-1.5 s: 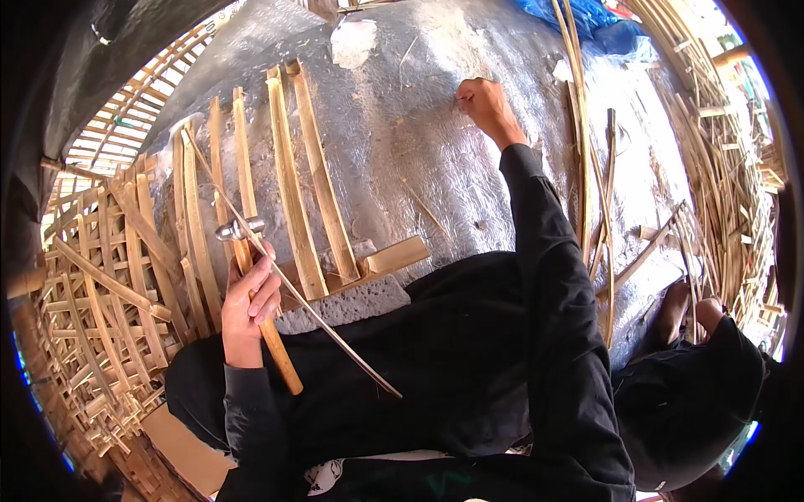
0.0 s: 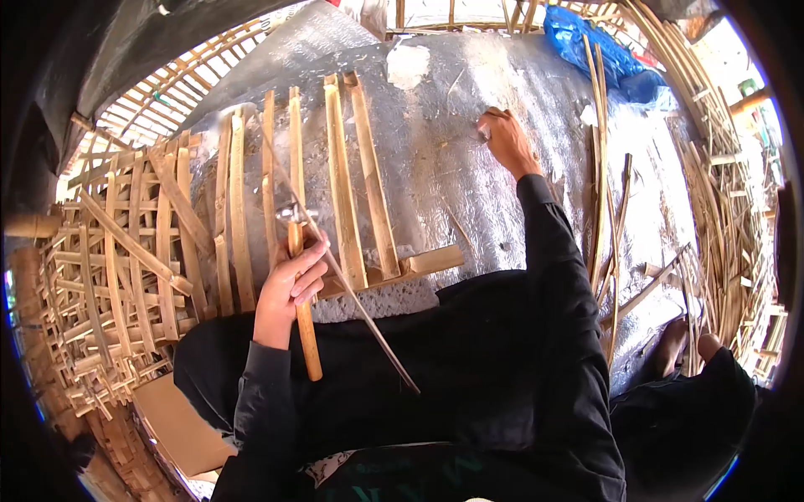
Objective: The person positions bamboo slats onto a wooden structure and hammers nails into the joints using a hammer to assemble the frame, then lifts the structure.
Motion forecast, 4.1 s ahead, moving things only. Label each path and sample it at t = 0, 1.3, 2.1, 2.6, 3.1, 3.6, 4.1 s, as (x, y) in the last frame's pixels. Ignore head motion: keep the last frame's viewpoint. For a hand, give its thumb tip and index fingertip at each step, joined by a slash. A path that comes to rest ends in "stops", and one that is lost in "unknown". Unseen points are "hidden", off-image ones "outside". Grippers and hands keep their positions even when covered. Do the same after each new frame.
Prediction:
hammer with wooden handle: (303, 295) (279, 297) (270, 297) (276, 286) (276, 292) (285, 296) (323, 319)
long thin bamboo stick: (335, 267) (272, 131) (403, 203) stops
left hand: (319, 246)/(321, 239) (257, 228)/(292, 229) (251, 231)/(285, 235) (262, 224)/(291, 227) (268, 228)/(295, 235) (270, 228)/(297, 238) (304, 243)/(337, 270)
right hand: (487, 130)/(481, 123) (481, 323)/(467, 306) (502, 144)/(499, 141) (485, 120)/(483, 120) (491, 110)/(485, 108) (423, 202)/(428, 198) (358, 275)/(359, 270)

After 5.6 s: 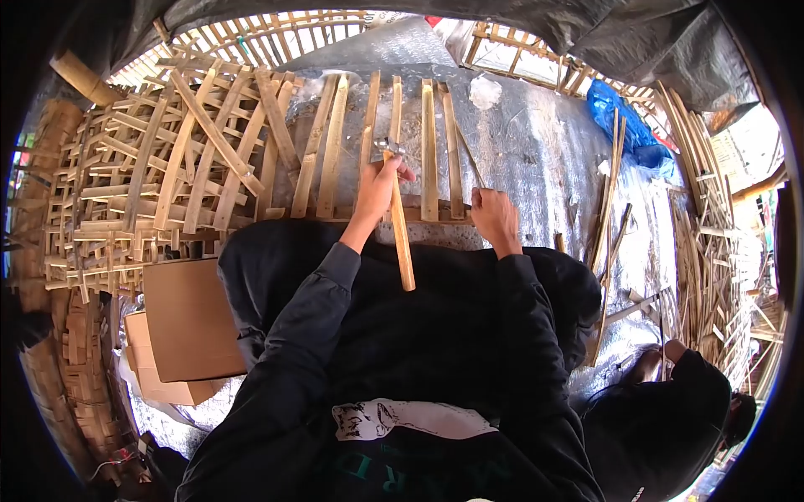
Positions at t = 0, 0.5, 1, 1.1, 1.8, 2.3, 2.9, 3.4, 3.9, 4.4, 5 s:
hammer with wooden handle: (398, 211) (398, 215) (400, 217) (400, 217) (404, 218) (503, 214) (524, 210) (516, 214) (507, 218) stops
right hand: (477, 195)/(477, 201) (475, 189)/(481, 185) (458, 195)/(464, 186) (457, 196)/(464, 186) (419, 217)/(436, 211) (485, 222)/(491, 219) (508, 208)/(523, 217) (495, 216)/(514, 222) (491, 220)/(506, 222) stops

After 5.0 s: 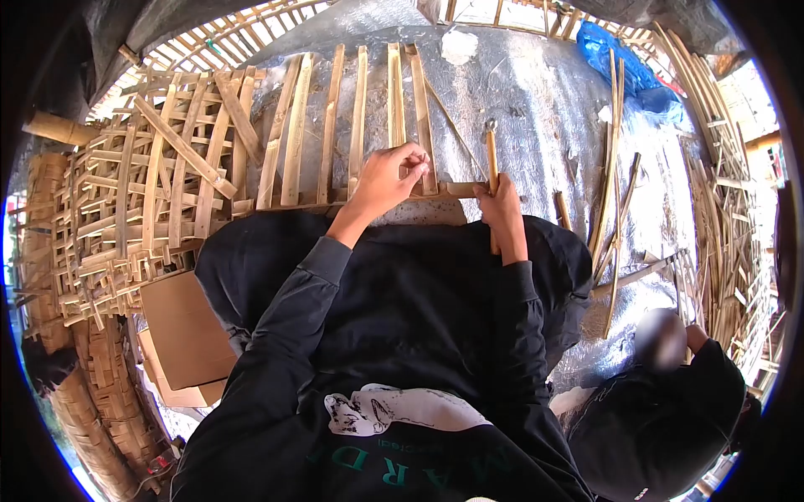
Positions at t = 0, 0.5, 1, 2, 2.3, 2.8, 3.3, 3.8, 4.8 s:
left hand: (423, 166)/(424, 163) (419, 165)/(423, 164) (428, 194)/(426, 178) (432, 181)/(423, 177) stops

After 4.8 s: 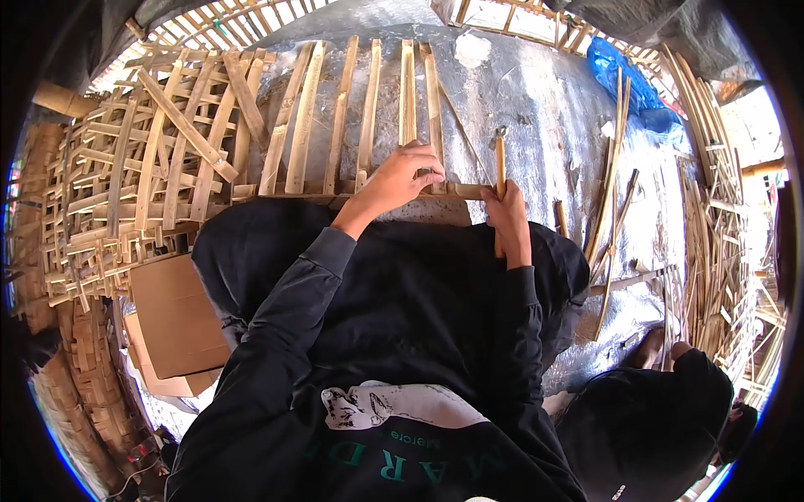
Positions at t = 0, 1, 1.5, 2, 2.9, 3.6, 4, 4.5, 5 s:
hammer with wooden handle: (501, 187) (500, 188) (500, 188) (506, 188) (474, 214) (479, 207) (475, 214) (472, 216) (468, 218)
right hand: (484, 188)/(495, 193) (484, 188)/(496, 195) (484, 187)/(496, 196) (494, 184)/(503, 198) (476, 234)/(488, 235) (480, 232)/(487, 229) (478, 236)/(487, 231) (474, 241)/(483, 236) (473, 242)/(483, 236)

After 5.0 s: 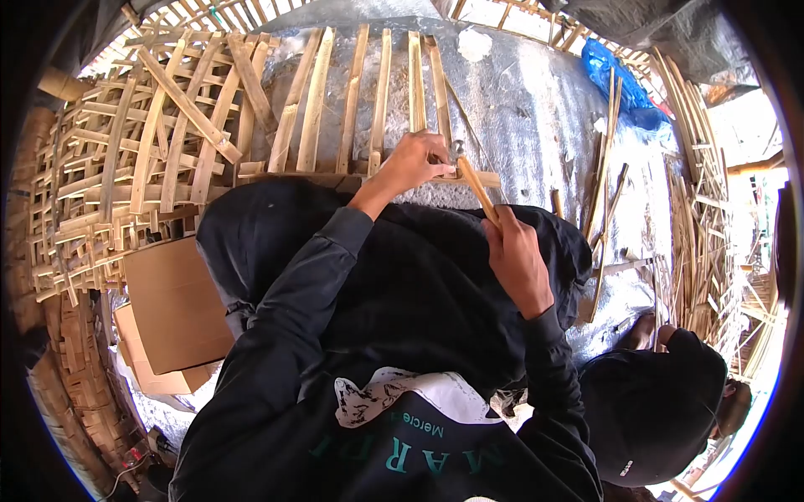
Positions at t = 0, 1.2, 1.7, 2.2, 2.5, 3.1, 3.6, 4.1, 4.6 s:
hammer with wooden handle: (484, 198) (494, 185) (498, 185) (488, 197) (502, 183) (507, 173) stops
left hand: (451, 171)/(446, 164) (451, 174)/(447, 165) (450, 173)/(446, 165) (443, 171)/(452, 146) (441, 179)/(454, 137) (437, 191)/(455, 141) stops
right hand: (488, 221)/(498, 216) (493, 211)/(504, 207) (496, 211)/(506, 206) (488, 222)/(498, 221) (496, 198)/(504, 197) (491, 174)/(503, 182) stops

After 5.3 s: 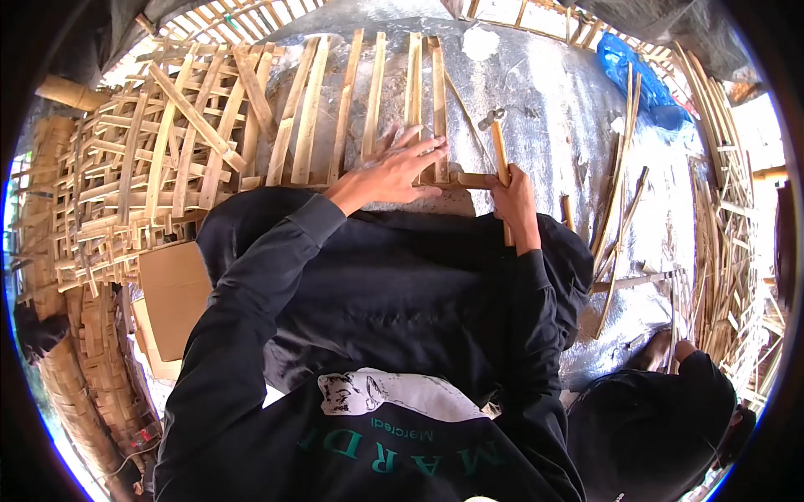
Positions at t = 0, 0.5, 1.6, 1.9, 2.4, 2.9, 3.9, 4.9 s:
hammer with wooden handle: (504, 172) (503, 172) (516, 181) (484, 197) (470, 206) (469, 203) (468, 207) (475, 202)
left hand: (435, 196)/(445, 148) (423, 225)/(447, 148) (419, 217)/(445, 148) stops
right hand: (487, 176)/(497, 182) (486, 176)/(498, 182) (504, 185)/(515, 191) (481, 218)/(492, 215) (472, 226)/(485, 222) (470, 229)/(483, 224) (469, 229)/(482, 227) (476, 223)/(488, 222)

